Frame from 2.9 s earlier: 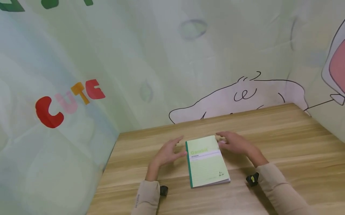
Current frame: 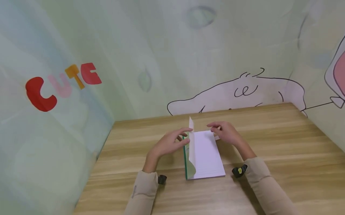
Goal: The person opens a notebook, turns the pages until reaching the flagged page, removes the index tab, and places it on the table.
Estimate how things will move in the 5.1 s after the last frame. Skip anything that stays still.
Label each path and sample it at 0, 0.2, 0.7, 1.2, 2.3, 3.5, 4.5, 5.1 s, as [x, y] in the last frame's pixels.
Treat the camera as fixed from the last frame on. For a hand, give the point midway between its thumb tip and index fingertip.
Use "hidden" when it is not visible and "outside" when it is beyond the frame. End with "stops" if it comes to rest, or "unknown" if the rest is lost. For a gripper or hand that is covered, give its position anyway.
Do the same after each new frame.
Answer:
green-covered notebook: [203, 155] [203, 155] [194, 154] [185, 155] [191, 156] [199, 150] [200, 153] [200, 154]
left hand: [185, 134] [180, 133] [162, 128] [153, 139] [157, 149] [168, 138] [172, 138] [165, 146]
right hand: [203, 127] [207, 127] [205, 135] [203, 143] [206, 137] [209, 131] [203, 125] [196, 133]

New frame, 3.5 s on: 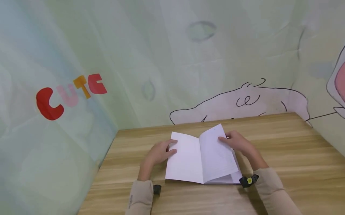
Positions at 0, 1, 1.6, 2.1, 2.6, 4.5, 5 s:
left hand: [170, 146] [174, 146] [167, 154] [165, 148] [166, 146] [166, 150] [166, 150]
right hand: [211, 139] [205, 134] [198, 141] [187, 151] [199, 150] [217, 154] [213, 148]

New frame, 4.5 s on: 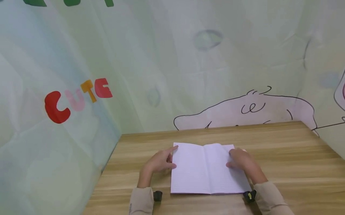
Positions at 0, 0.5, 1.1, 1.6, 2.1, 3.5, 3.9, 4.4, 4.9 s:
left hand: [170, 155] [170, 155] [171, 157] [171, 156] [172, 155] [178, 152] [175, 152] [171, 149] [169, 148]
right hand: [222, 160] [218, 155] [220, 150] [213, 145] [208, 147] [182, 164] [186, 165] [203, 155] [218, 155]

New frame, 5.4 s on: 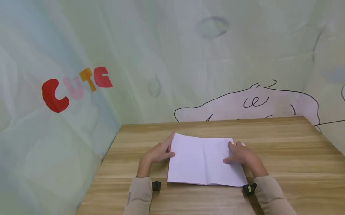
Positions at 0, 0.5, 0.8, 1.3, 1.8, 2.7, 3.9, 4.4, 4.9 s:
right hand: [219, 151] [219, 153] [222, 152] [224, 149] [219, 140] [207, 140] [192, 147] [179, 155] [183, 161]

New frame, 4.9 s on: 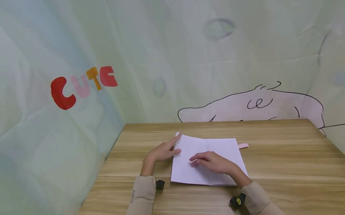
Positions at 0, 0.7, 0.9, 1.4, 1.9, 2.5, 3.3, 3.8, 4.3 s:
left hand: [175, 141] [176, 149] stops
right hand: [186, 160] [207, 150] [212, 148] [221, 147] [223, 152] [223, 152] [225, 140] [222, 143] [215, 141]

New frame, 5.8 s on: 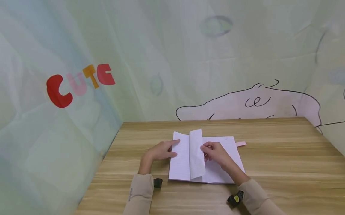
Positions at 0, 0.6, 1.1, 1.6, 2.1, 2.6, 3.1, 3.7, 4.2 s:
right hand: [194, 147] [178, 157] [174, 165] [190, 155] [215, 149] [220, 150] [219, 151] stops

